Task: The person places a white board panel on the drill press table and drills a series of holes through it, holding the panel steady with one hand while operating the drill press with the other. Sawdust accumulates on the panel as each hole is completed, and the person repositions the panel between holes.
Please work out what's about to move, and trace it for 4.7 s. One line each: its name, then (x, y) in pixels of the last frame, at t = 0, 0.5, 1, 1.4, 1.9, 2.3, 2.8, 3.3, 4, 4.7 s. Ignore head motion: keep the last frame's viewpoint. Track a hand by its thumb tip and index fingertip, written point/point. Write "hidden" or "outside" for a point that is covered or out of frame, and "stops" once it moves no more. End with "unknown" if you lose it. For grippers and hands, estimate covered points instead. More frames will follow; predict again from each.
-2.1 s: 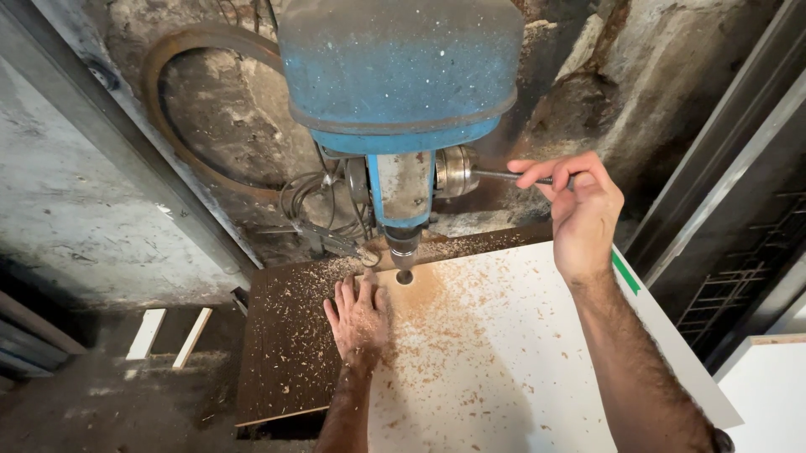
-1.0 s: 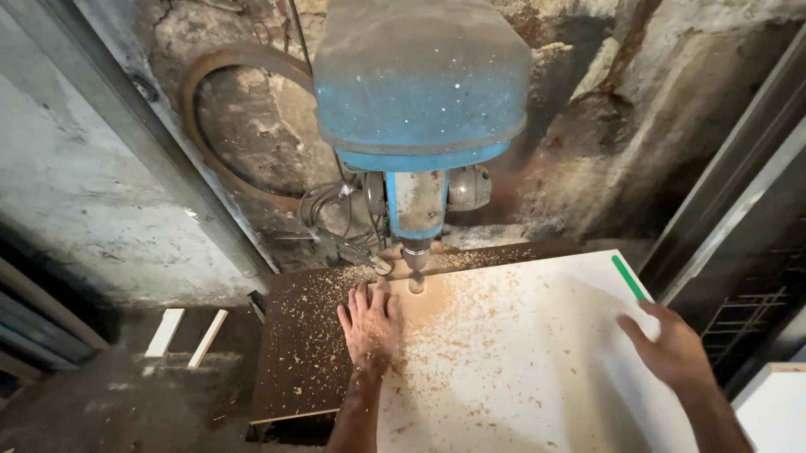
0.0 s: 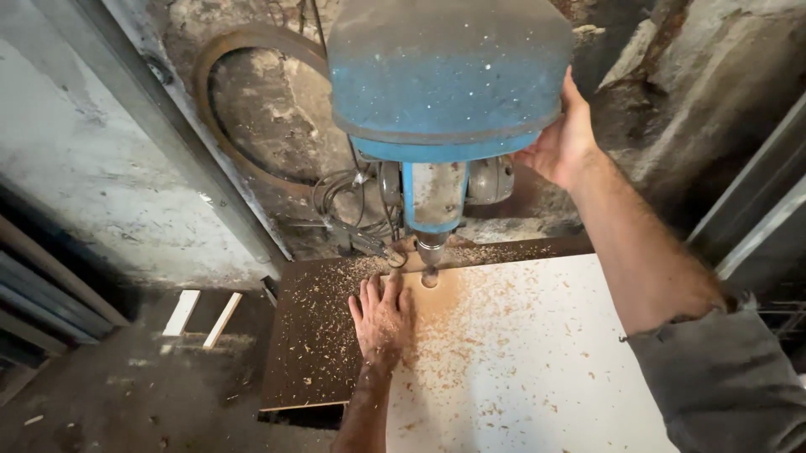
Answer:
metal drill press feed lever: hidden (561, 101) (561, 169) (554, 189) (554, 189) (556, 180) (556, 190) (554, 190) (559, 104) hidden
right hand: (569, 68)/(506, 93) (647, 65)/(581, 83) (677, 131)/(579, 172) (633, 163)/(571, 188) (633, 167)/(571, 190) (635, 148)/(571, 177) (636, 170)/(570, 191) (636, 173)/(572, 193) (620, 41)/(562, 84) (680, 360)/(732, 360)

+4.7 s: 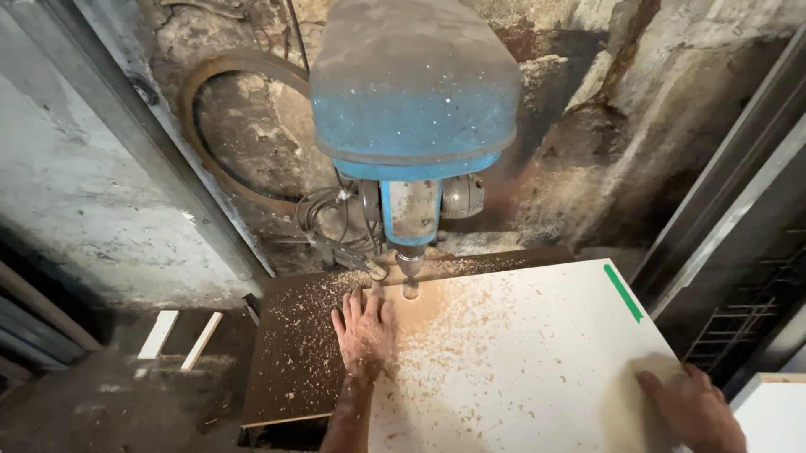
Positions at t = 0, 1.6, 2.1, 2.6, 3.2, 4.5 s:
white board panel with green tape: (529, 380) (433, 406) (365, 406) (349, 401) (343, 377) (331, 397)
right hand: (642, 361)/(688, 360) (594, 400)/(604, 420) (525, 403)/(534, 427) (511, 408)/(513, 413) (457, 390)/(474, 363) (431, 324)/(463, 291)

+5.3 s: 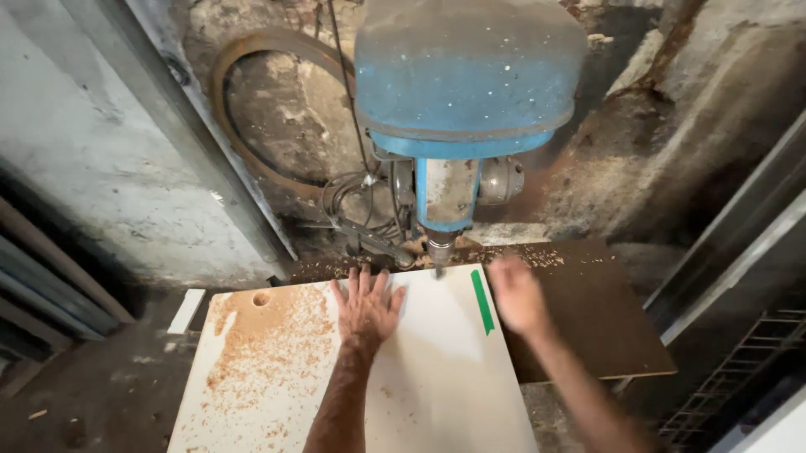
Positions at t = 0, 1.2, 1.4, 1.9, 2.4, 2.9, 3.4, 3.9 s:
metal drill press feed lever: hidden (525, 148) (525, 148) (531, 115) (536, 105) (542, 108) (543, 120) (547, 122)
left hand: (400, 288)/(381, 270) (403, 290)/(386, 275) (404, 290)/(386, 273) (407, 293)/(388, 275) (410, 299)/(390, 281) stops
right hand: (489, 265)/(500, 247) (512, 136)/(516, 112) (511, 130)/(506, 109) (522, 122)/(519, 100) (524, 126)/(529, 105) (527, 119)/(538, 104) (535, 130)/(554, 87) (535, 129)/(563, 92)

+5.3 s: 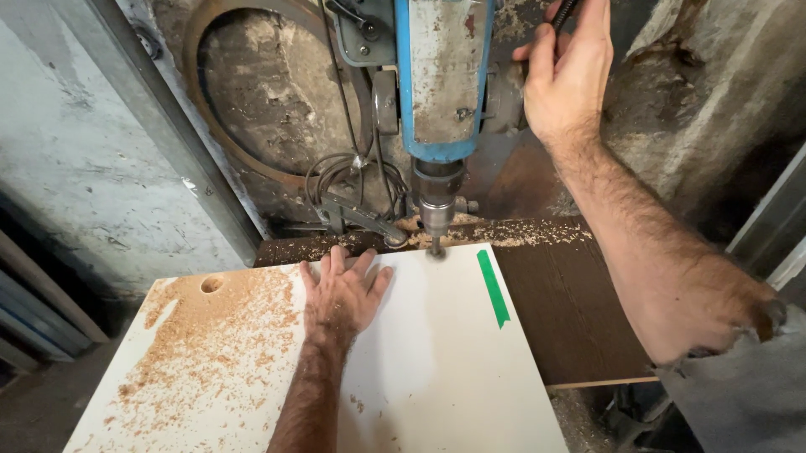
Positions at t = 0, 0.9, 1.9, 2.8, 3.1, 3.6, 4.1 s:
metal drill press feed lever: (554, 28) (555, 31) (555, 10) outside outside stops
right hand: (552, 32)/(562, 1) (551, 33)/(557, 13) outside outside outside outside outside

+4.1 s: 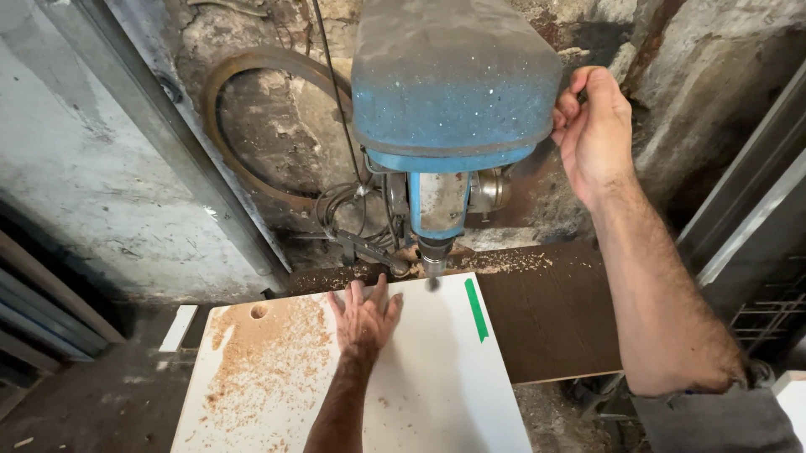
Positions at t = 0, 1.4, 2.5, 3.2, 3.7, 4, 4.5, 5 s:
metal drill press feed lever: (550, 132) (549, 131) (550, 136) (547, 142) (546, 142) (547, 144) (544, 148) (543, 151)
right hand: (597, 69)/(577, 90) (597, 72)/(575, 92) (599, 80)/(578, 103) (606, 82)/(584, 104) (606, 87)/(585, 107) (606, 90)/(584, 112) (599, 87)/(580, 113) (605, 100)/(585, 119)

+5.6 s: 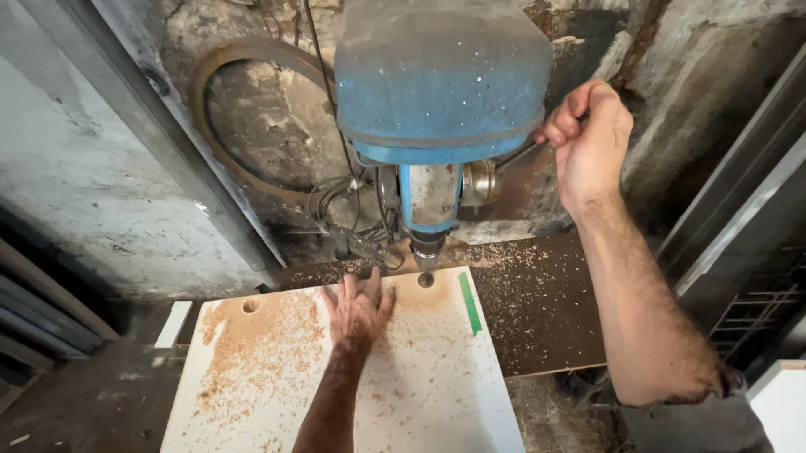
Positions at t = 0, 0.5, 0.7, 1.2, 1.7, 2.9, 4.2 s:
metal drill press feed lever: (536, 142) (535, 148) (536, 149) (536, 148) (538, 152) (536, 158) (538, 166)
right hand: (597, 86)/(579, 108) (601, 94)/(582, 118) (602, 96)/(582, 119) (594, 93)/(575, 120) (603, 103)/(583, 128) (604, 115)/(583, 142) (603, 131)/(583, 158)

